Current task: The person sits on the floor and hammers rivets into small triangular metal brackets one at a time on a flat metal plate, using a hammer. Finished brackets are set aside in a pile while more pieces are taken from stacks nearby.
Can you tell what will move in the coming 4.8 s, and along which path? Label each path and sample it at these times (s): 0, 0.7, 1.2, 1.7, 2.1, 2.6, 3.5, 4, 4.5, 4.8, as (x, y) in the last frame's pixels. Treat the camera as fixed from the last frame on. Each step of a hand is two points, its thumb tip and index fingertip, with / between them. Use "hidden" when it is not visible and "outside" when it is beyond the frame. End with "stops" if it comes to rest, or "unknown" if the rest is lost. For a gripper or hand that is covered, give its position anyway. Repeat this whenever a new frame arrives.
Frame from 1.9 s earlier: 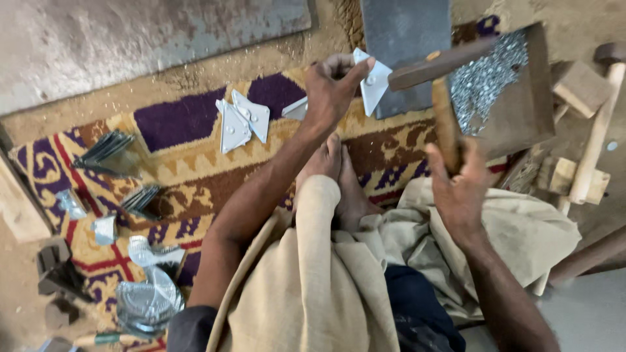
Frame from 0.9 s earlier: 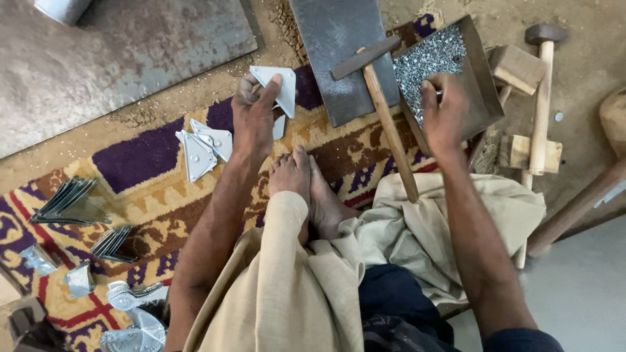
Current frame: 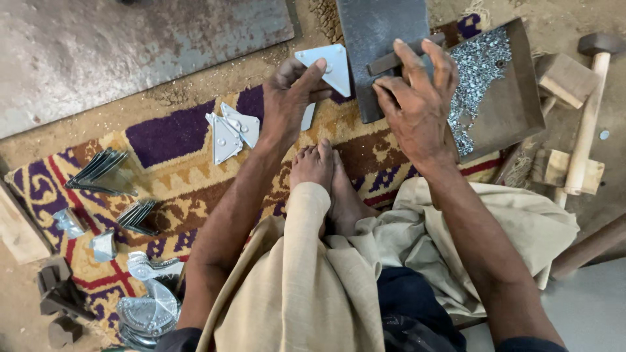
wooden-handled cross-peen hammer: (413, 86) (441, 106) (410, 117) (428, 110) (507, 110) (413, 94) (413, 95) (413, 95) (425, 97) (440, 107)
triangular metal bracket: (330, 66) (357, 63) (359, 62) (360, 63) (360, 63) (327, 68) (224, 141) stops
triangular metal bracket: (306, 116) (306, 116) (306, 116) (306, 116) (306, 116) (306, 116) (294, 114) (303, 96) (352, 94) (354, 96)
left hand: (317, 66)/(318, 72) (347, 63)/(342, 66) (350, 63)/(342, 68) (351, 62)/(342, 70) (353, 65)/(343, 72) (319, 69)/(314, 72) (307, 133)/(294, 105) (299, 103)/(295, 93) (344, 87)/(342, 86) (348, 90)/(346, 88)
right hand: (379, 92)/(387, 87) (435, 142)/(430, 157) (424, 153)/(424, 152) (426, 142)/(434, 141) (479, 160)/(458, 162) (417, 130)/(408, 154) (488, 128)/(490, 122) (384, 88)/(390, 82) (417, 131)/(422, 136) (435, 140)/(430, 162)

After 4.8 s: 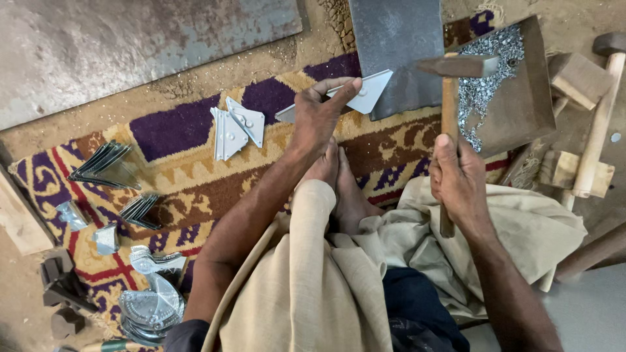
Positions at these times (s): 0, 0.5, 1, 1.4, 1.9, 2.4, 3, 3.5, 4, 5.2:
wooden-handled cross-peen hammer: (450, 106) (433, 116) (438, 105) (442, 108) (415, 107) (503, 97) (429, 93) (432, 100) stops
triangular metal bracket: (366, 92) (365, 92) (368, 92) (369, 92) (368, 93) (369, 88) (360, 85) (351, 99) (346, 106) (362, 92)
left hand: (355, 86)/(353, 84) (357, 85)/(355, 83) (357, 85)/(357, 83) (359, 85)/(359, 83) (360, 83)/(360, 84) (359, 80)/(358, 80) (348, 81)/(348, 81) (353, 90)/(353, 79) (343, 88)/(345, 85) (353, 72)/(352, 74)
right hand: (443, 139)/(437, 161) (447, 152)/(437, 166) (439, 144)/(429, 154) (449, 141)/(437, 164) (425, 144)/(421, 166) (479, 150)/(462, 159) (434, 126)/(417, 151) (474, 140)/(477, 133) (474, 133)/(475, 134) (419, 131)/(431, 129)

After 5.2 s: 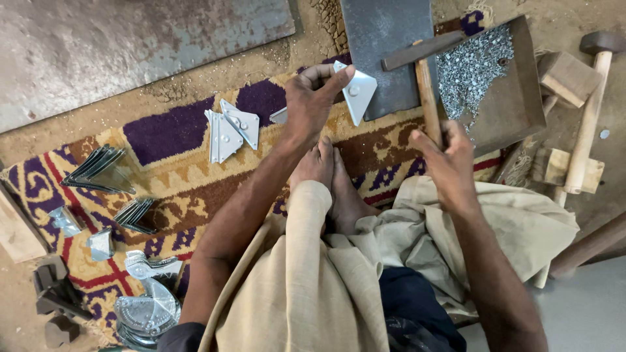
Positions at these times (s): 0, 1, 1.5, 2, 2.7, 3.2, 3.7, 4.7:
wooden-handled cross-peen hammer: (427, 98) (432, 120) (414, 107) (429, 101) (424, 96) stops
triangular metal bracket: (356, 92) (361, 91) (360, 91) (362, 85) (358, 82) (331, 79) (321, 81) (357, 66)
left hand: (346, 73)/(346, 75) (355, 70)/(354, 74) (355, 68)/(351, 72) (356, 63)/(352, 69) (351, 61)/(347, 65) (327, 69)/(321, 63) (318, 68)/(318, 66) (344, 64)/(341, 62)
right hand: (413, 131)/(425, 128) (433, 152)/(432, 146) (425, 151)/(426, 161) (414, 147)/(429, 144) (421, 142)/(418, 167) (447, 91)/(450, 87) (466, 103)/(465, 101) (419, 129)/(438, 127)

